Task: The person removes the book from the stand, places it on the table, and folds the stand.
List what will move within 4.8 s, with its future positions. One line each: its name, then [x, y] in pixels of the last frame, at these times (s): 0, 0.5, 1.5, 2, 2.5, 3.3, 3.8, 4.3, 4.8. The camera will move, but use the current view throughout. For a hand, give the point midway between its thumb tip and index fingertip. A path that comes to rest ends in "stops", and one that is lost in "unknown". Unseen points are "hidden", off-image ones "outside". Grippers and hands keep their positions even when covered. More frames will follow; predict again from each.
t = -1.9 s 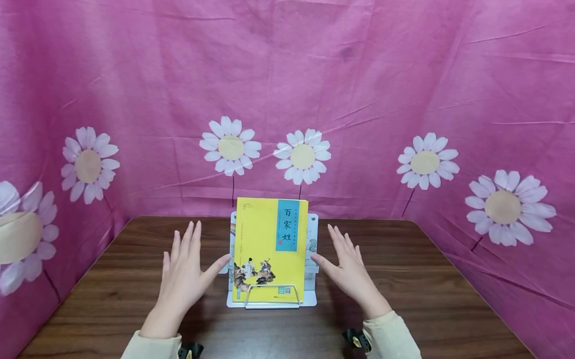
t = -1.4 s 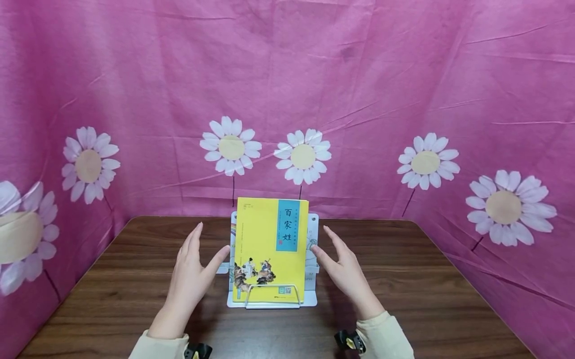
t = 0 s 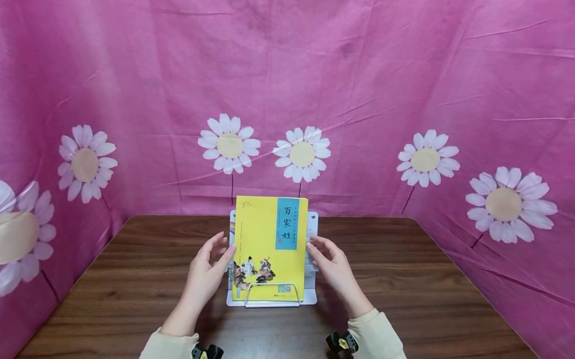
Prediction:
left hand: [233, 241] [230, 242] [237, 251] [236, 250] [235, 252] stops
right hand: [314, 244] [311, 246] [307, 253] stops

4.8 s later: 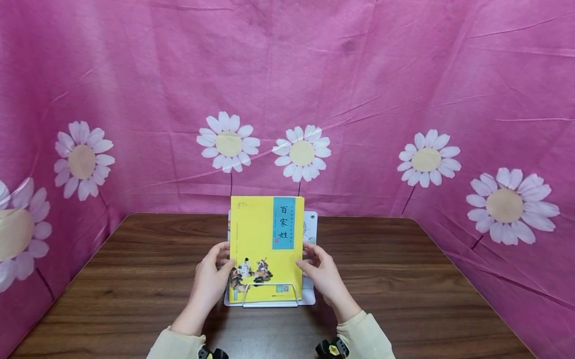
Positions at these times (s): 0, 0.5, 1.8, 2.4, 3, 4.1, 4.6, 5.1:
yellow paperback book: [267, 248] [267, 249] [269, 248] [268, 243] [268, 242] [268, 235] stops
left hand: [235, 255] [235, 254] [239, 254] [237, 249] [236, 248] [233, 238] stops
right hand: [305, 254] [306, 254] [307, 255] [307, 251] [311, 249] [311, 241] stops

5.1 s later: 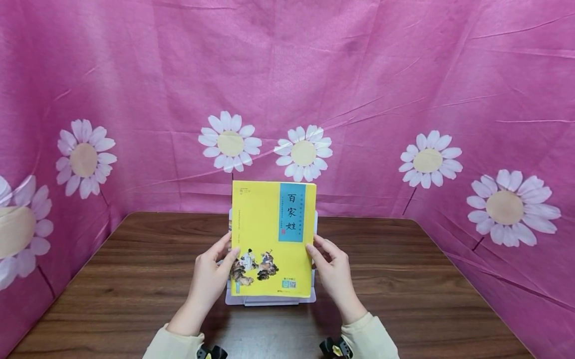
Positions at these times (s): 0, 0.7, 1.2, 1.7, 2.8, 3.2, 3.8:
yellow paperback book: [273, 239] [274, 241] [280, 245] [286, 246] [302, 255] [314, 259] [330, 262]
left hand: [238, 242] [241, 244] [247, 248] [254, 250] [270, 257] [282, 260] [300, 264]
right hand: [315, 243] [315, 243] [319, 245] [326, 247] [343, 252] [355, 255] [371, 258]

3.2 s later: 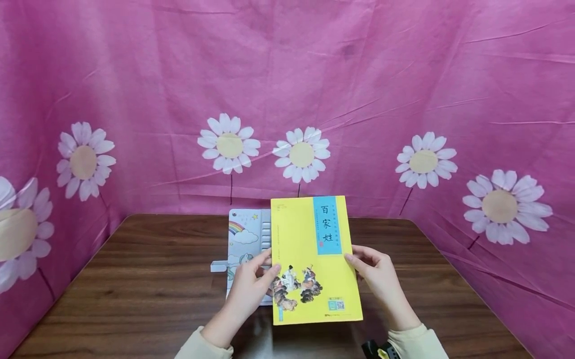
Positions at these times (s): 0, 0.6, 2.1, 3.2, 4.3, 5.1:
yellow paperback book: [314, 258] [329, 261] [349, 257] [360, 261] [359, 263] [362, 269]
left hand: [282, 260] [300, 263] [321, 256] [335, 269] [330, 267] [335, 275]
right hand: [354, 254] [369, 257] [390, 254] [402, 260] [399, 261] [403, 266]

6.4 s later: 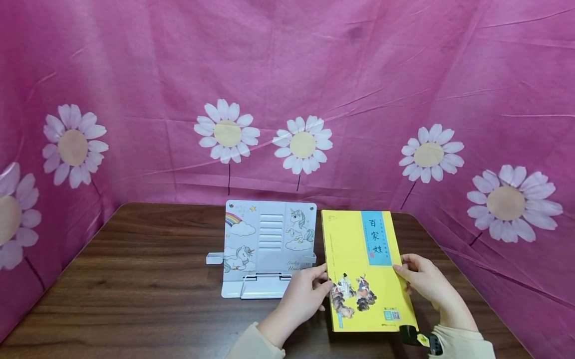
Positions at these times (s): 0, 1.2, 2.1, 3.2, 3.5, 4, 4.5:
right hand: [405, 267] [400, 266] [392, 268] [392, 269] [393, 271] stops

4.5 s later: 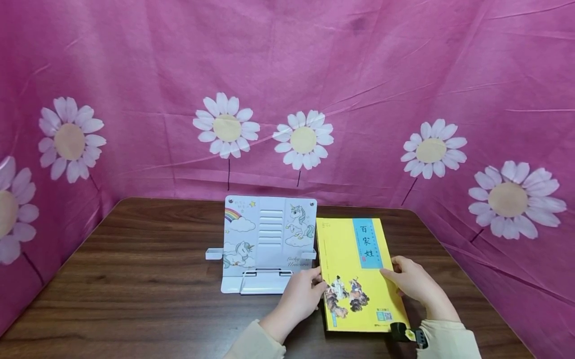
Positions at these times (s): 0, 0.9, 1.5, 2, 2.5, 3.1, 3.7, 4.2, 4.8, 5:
yellow paperback book: [358, 272] [357, 274] [356, 274] [356, 274] [355, 276] [351, 280] [352, 282] stops
left hand: [333, 277] [331, 278] [332, 280] [332, 285] [332, 292] [326, 296] [329, 298] [329, 300] [329, 298] [329, 292]
right hand: [393, 271] [392, 273] [391, 274] [390, 276] [388, 278] [380, 279] [382, 282] [383, 287] stops

